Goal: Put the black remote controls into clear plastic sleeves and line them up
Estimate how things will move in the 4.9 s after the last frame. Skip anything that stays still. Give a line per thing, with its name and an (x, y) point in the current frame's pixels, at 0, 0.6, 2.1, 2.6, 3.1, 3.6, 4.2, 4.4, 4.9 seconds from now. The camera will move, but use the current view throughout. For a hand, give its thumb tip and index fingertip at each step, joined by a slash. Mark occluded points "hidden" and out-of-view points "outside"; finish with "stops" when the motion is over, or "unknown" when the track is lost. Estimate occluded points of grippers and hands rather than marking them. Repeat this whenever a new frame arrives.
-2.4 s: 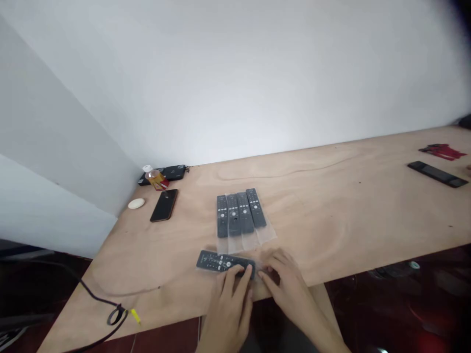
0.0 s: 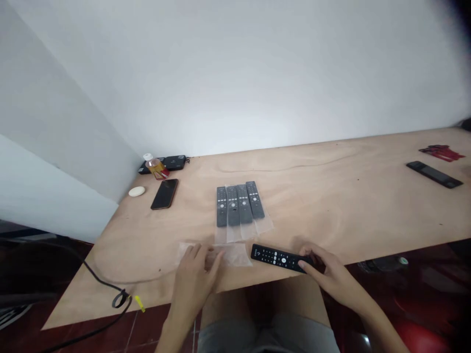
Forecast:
black remote control: (281, 259) (221, 263) (207, 212) stops
black remote control: (222, 207) (222, 207) (237, 262) (238, 270) (232, 267) (233, 270) (233, 268) (238, 269) (268, 264)
clear plastic sleeve: (216, 255) (183, 243) (194, 219) (190, 221) stops
clear plastic sleeve: (222, 215) (222, 215) (241, 268) (246, 270) (241, 265) (239, 268) (240, 266) (241, 268) (205, 280)
left hand: (217, 253)/(212, 253) (188, 251)/(189, 245) (196, 235)/(198, 222) (240, 282)/(245, 264) (229, 276)/(230, 259) (228, 275)/(232, 259) (229, 274)/(233, 258) (229, 277)/(230, 260) (190, 288)/(192, 275)
right hand: (300, 261)/(299, 259) (240, 279)/(221, 268) (249, 289)/(241, 276) (272, 273)/(260, 255) (270, 262)/(269, 266) (253, 268)/(252, 266) (253, 265)/(255, 269) (261, 264)/(262, 267) (290, 264)/(288, 261)

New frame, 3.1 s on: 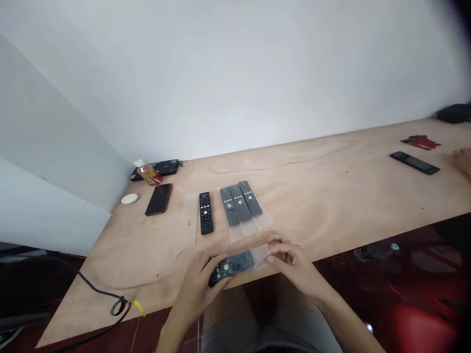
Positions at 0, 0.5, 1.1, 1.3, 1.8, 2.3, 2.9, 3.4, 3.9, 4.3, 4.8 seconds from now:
black remote control: (230, 266) (231, 268) (231, 266) (236, 267) (265, 260) (229, 244) (214, 213) stops
clear plastic sleeve: (239, 263) (237, 266) (238, 264) (239, 266) (205, 281) (198, 284) (217, 279) (222, 277) (222, 267) (201, 240) (183, 221)
left hand: (228, 275)/(228, 258) (226, 273)/(230, 258) (228, 272)/(230, 256) (227, 276)/(228, 259) (189, 290)/(191, 277) (185, 290)/(184, 275) (204, 285)/(205, 270) (208, 282)/(209, 267) (192, 260)/(190, 247) (201, 242)/(194, 229) (182, 219)/(177, 210)
right hand: (267, 257)/(266, 261) (250, 264)/(249, 263) (250, 261)/(252, 265) (258, 259)/(259, 262) (285, 258)/(285, 255) (240, 252)/(230, 243) (214, 222)/(215, 216) (213, 238)/(211, 238) (248, 262)/(248, 264) (224, 268)/(223, 264) (234, 233)/(227, 221)

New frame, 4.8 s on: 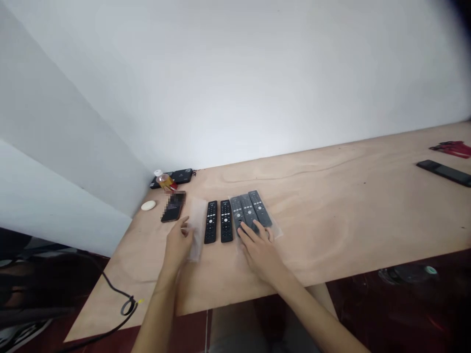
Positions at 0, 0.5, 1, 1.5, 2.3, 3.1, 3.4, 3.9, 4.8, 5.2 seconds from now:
black remote control: (238, 216) (247, 243) (252, 278) (236, 267) stops
clear plastic sleeve: (240, 222) (249, 247) (256, 277) (242, 262) (242, 261) (242, 262) (240, 265) stops
left hand: (195, 226)/(190, 218) (200, 233)/(198, 225) (249, 291)/(254, 267) (232, 275)/(232, 259) (233, 274)/(233, 258) (233, 274)/(233, 259) (231, 275)/(231, 260) (232, 277)/(232, 261) (230, 276)/(230, 259) (233, 278)/(233, 260)
right hand: (244, 244)/(237, 231) (250, 268)/(254, 265) (274, 291)/(265, 278) (272, 259)/(272, 260) (273, 259)/(270, 258) (273, 257)/(267, 255) (273, 254)/(267, 265) (261, 253)/(258, 265) (257, 265)/(256, 264) (254, 262)/(252, 261)

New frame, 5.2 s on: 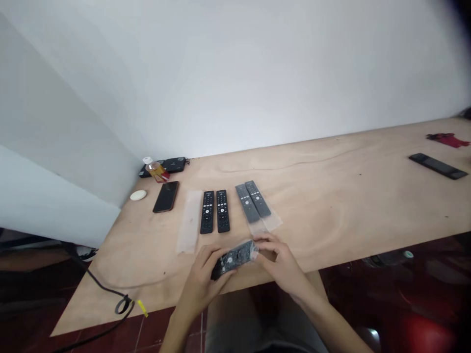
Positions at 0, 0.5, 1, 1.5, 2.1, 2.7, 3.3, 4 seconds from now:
black remote control: (233, 259) (260, 258) (268, 243) (256, 223) (238, 209) stops
black remote control: (247, 203) (247, 203) (247, 203) (247, 203) (247, 203) (247, 203) (247, 203) (260, 219)
clear plastic sleeve: (238, 257) (243, 262) (215, 270) (227, 282) (241, 273) (233, 273) (221, 253) (190, 222)
clear plastic sleeve: (250, 210) (250, 210) (250, 210) (250, 210) (250, 210) (250, 210) (250, 210) (262, 224)
left hand: (231, 268)/(230, 250) (225, 270)/(226, 258) (203, 286)/(202, 268) (206, 286)/(210, 276) (225, 270)/(223, 256) (209, 258)/(203, 257) (219, 248)/(214, 237) (187, 216)/(185, 208)
right hand: (252, 252)/(250, 251) (287, 252)/(282, 247) (289, 241)/(285, 235) (267, 231)/(268, 225) (247, 242)/(244, 240) (265, 266)/(262, 265) (252, 264)/(253, 269) (263, 245)/(260, 236)

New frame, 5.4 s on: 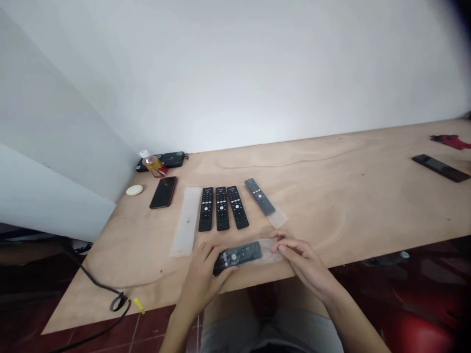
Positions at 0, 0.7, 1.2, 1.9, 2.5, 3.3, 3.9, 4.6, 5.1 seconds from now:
black remote control: (238, 256) (235, 253) (236, 255) (236, 256) (286, 224) (246, 201) stops
black remote control: (260, 197) (260, 197) (260, 197) (260, 197) (260, 197) (260, 197) (260, 197) (267, 203) (263, 255)
clear plastic sleeve: (247, 254) (244, 251) (244, 251) (241, 253) (236, 249) (241, 262) (232, 256) (188, 219) (185, 220)
clear plastic sleeve: (265, 203) (265, 203) (265, 203) (265, 203) (265, 203) (265, 203) (265, 203) (270, 207) (269, 256)
left hand: (232, 264)/(230, 249) (230, 261)/(227, 248) (229, 263)/(227, 249) (231, 263)/(228, 249) (221, 260)/(222, 262) (224, 267)/(224, 259) (208, 254)/(196, 234) (184, 216)/(181, 209) (241, 268)/(245, 245)
right hand: (277, 245)/(271, 252) (276, 240)/(271, 243) (263, 239)/(257, 246) (252, 249)/(251, 248) (310, 222)/(309, 217) (246, 225)/(245, 228) (266, 256)/(265, 257) (273, 224)/(267, 218) (283, 271)/(276, 273)

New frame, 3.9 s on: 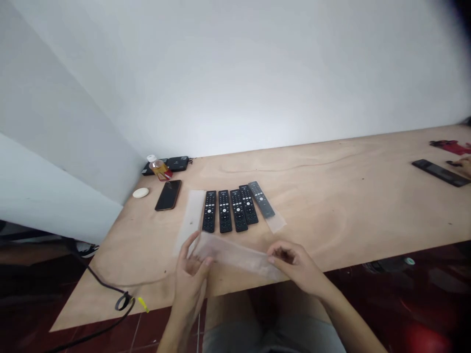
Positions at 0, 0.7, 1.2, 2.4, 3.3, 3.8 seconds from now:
black remote control: (261, 200) (270, 206) (266, 256) (236, 255) (249, 253) (294, 210)
clear plastic sleeve: (235, 257) (193, 221) stops
clear plastic sleeve: (266, 207) (272, 210) (271, 258) (244, 253) stops
left hand: (212, 254)/(201, 235) (189, 218)/(186, 212) (244, 270)/(248, 246) (227, 264)/(227, 249) (230, 266)/(231, 251) (232, 263)/(234, 255)
right hand: (268, 257)/(268, 259) (275, 227)/(269, 221) (285, 273)/(278, 275) (261, 247)/(256, 244) (273, 242)/(273, 241) (302, 220)/(304, 215)

